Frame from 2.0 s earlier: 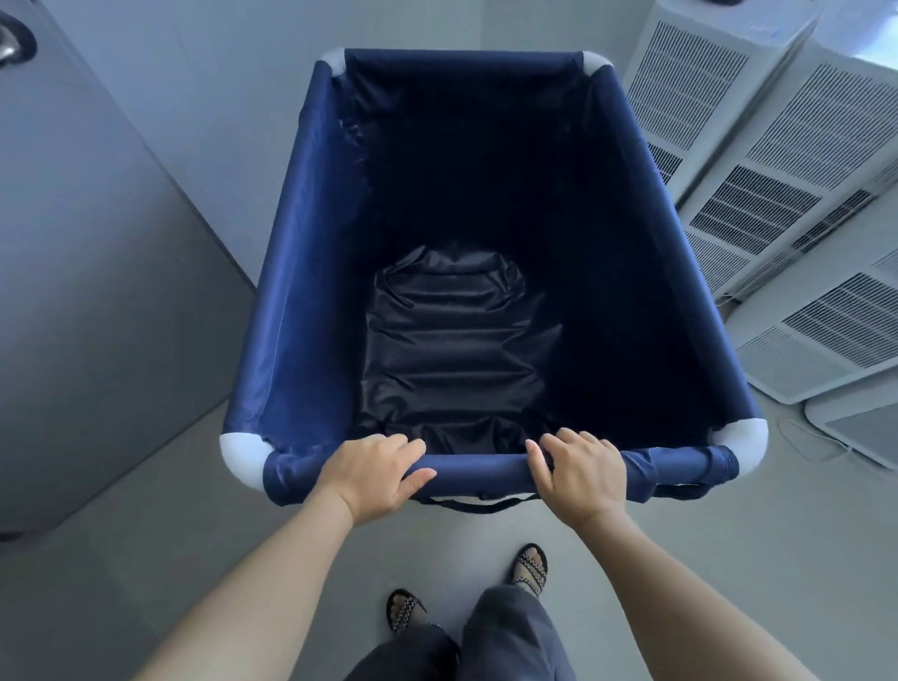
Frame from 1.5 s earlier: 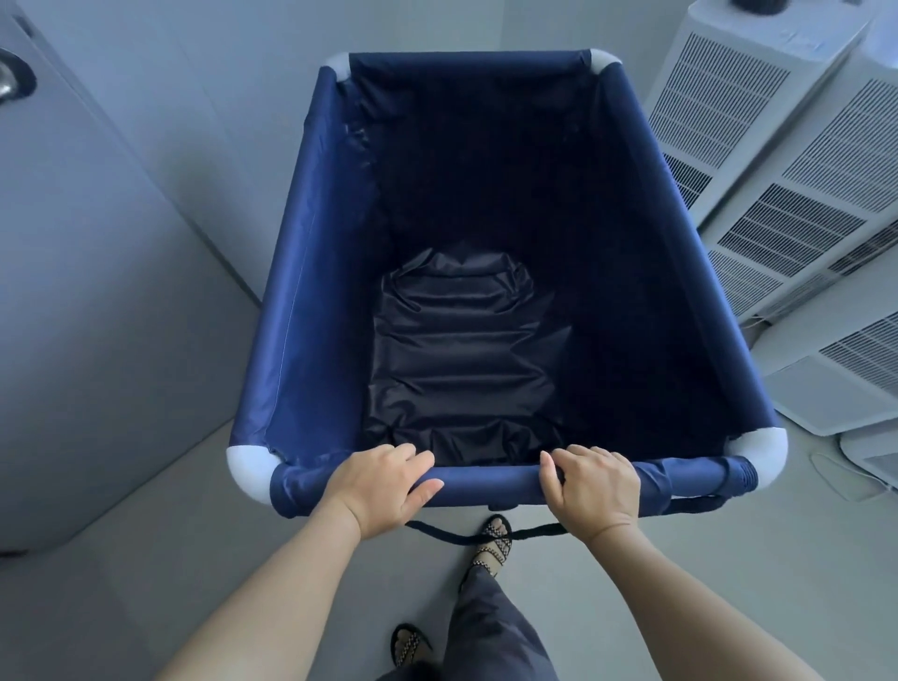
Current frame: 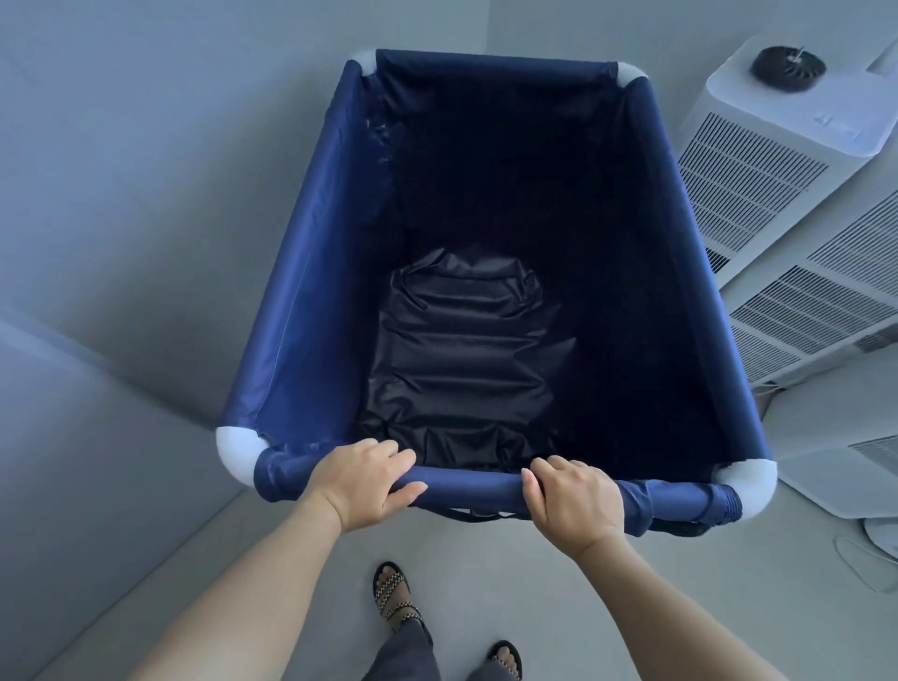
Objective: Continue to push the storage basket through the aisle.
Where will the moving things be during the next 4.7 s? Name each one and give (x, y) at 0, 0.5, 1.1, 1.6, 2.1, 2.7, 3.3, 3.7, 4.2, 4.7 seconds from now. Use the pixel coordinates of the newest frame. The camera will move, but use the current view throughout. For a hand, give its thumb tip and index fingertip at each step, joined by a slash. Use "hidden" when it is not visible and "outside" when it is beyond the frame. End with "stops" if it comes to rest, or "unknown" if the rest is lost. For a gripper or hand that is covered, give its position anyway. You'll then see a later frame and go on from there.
navy fabric storage basket cart: (494, 274) (499, 208) (514, 140) (527, 119) (527, 111) (509, 106) (494, 128) (487, 169) (468, 285) (452, 348)
left hand: (420, 481)/(399, 465) (430, 389)/(405, 374) (445, 294)/(424, 290) (447, 256)/(431, 248) (446, 246)/(424, 247) (445, 243)/(425, 242) (430, 269)/(411, 264) (415, 321)/(398, 313) (369, 465)/(368, 433) (335, 558)/(336, 520)
right hand: (530, 468)/(547, 494) (525, 373)/(538, 397) (529, 282)/(539, 305) (526, 242)/(535, 266) (524, 241)/(534, 262) (512, 238)/(531, 262) (488, 283)/(523, 292) (477, 334)/(516, 343) (436, 485)/(485, 473) (403, 588)/(460, 558)

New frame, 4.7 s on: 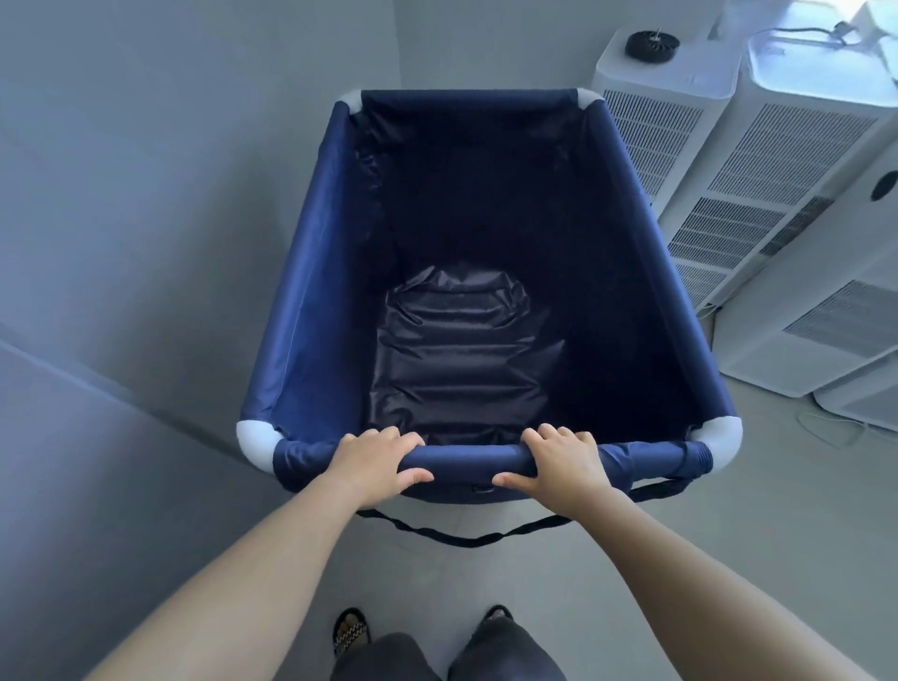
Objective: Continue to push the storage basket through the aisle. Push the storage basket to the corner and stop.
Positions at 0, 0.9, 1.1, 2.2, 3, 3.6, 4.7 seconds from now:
navy fabric storage basket cart: (477, 281) (397, 286) (392, 289) (401, 337) (396, 240) (418, 173) (435, 105)
left hand: (429, 471)/(416, 450) (314, 464)/(310, 444) (315, 468)/(315, 441) (335, 543)/(318, 525) (344, 400)/(327, 414) (364, 300)/(351, 313) (384, 203)/(374, 223)
right hand: (493, 473)/(526, 448) (373, 482)/(419, 463) (372, 485)/(420, 469) (403, 564)/(439, 538) (413, 409)/(448, 421) (426, 307)/(456, 322) (437, 212)/(461, 233)

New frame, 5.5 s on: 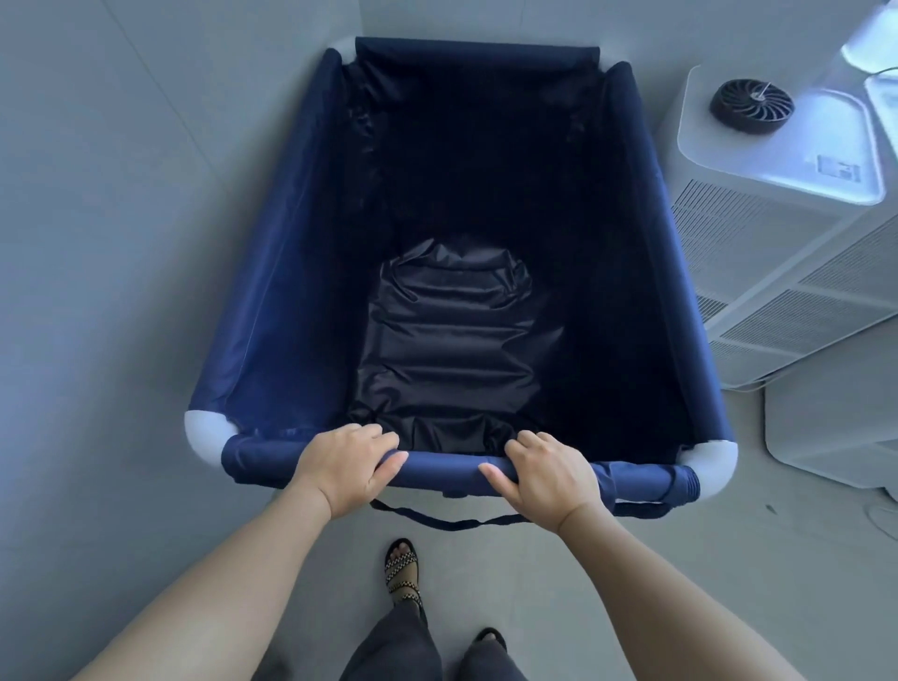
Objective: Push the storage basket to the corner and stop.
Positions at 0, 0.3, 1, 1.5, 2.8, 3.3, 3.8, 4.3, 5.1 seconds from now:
navy fabric storage basket cart: (469, 260) (474, 295) (473, 370) (433, 362) (428, 304) (420, 298) (406, 298) (399, 311) (412, 306)
left hand: (403, 454)/(381, 456) (403, 509)/(390, 481) (382, 618)/(379, 572) (311, 582)/(316, 540) (342, 530)/(344, 488) (332, 512)/(336, 477) (310, 502)/(319, 467) (288, 507)/(303, 464) (307, 495)/(314, 457)
right hand: (483, 465)/(515, 468) (476, 521)/(520, 502) (463, 636)/(509, 611) (385, 611)/(436, 593) (429, 555)/(473, 528) (420, 541)/(467, 525) (396, 535)/(442, 520) (392, 558)/(417, 501) (430, 539)/(458, 513)

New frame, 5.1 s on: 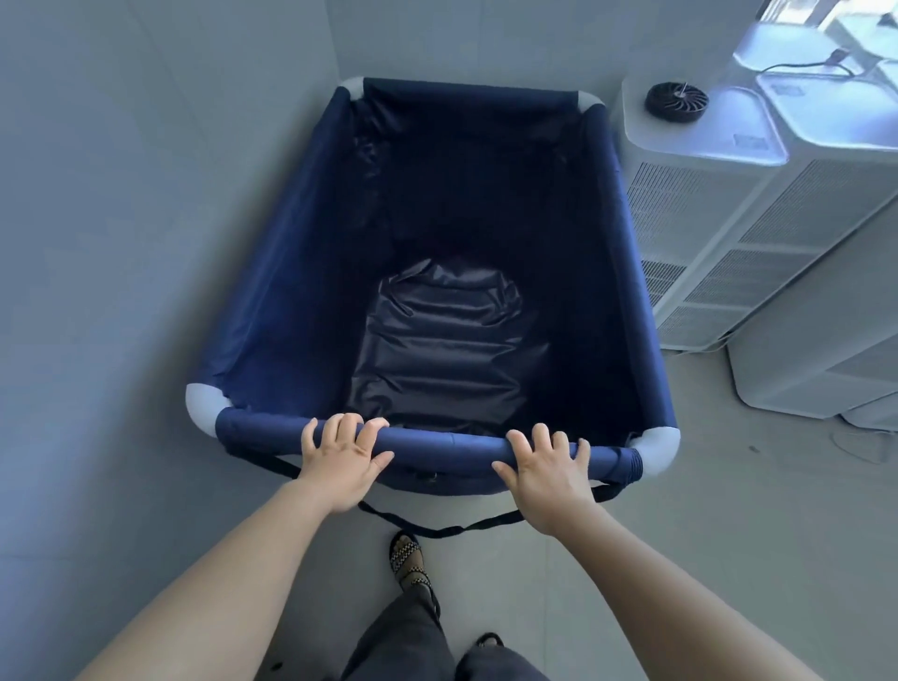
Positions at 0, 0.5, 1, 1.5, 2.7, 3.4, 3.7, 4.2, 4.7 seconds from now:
navy fabric storage basket cart: (452, 271) (450, 240) (450, 217) stops
left hand: (384, 445)/(380, 416) (387, 404)/(387, 380) (393, 370)/(394, 349) (370, 366)/(378, 346) (391, 368)/(378, 357) (391, 365)/(375, 356) stops
right hand: (499, 459)/(514, 440) (496, 418)/(510, 407) (495, 382)/(509, 374) (488, 385)/(492, 359) (481, 362)/(500, 382) stops

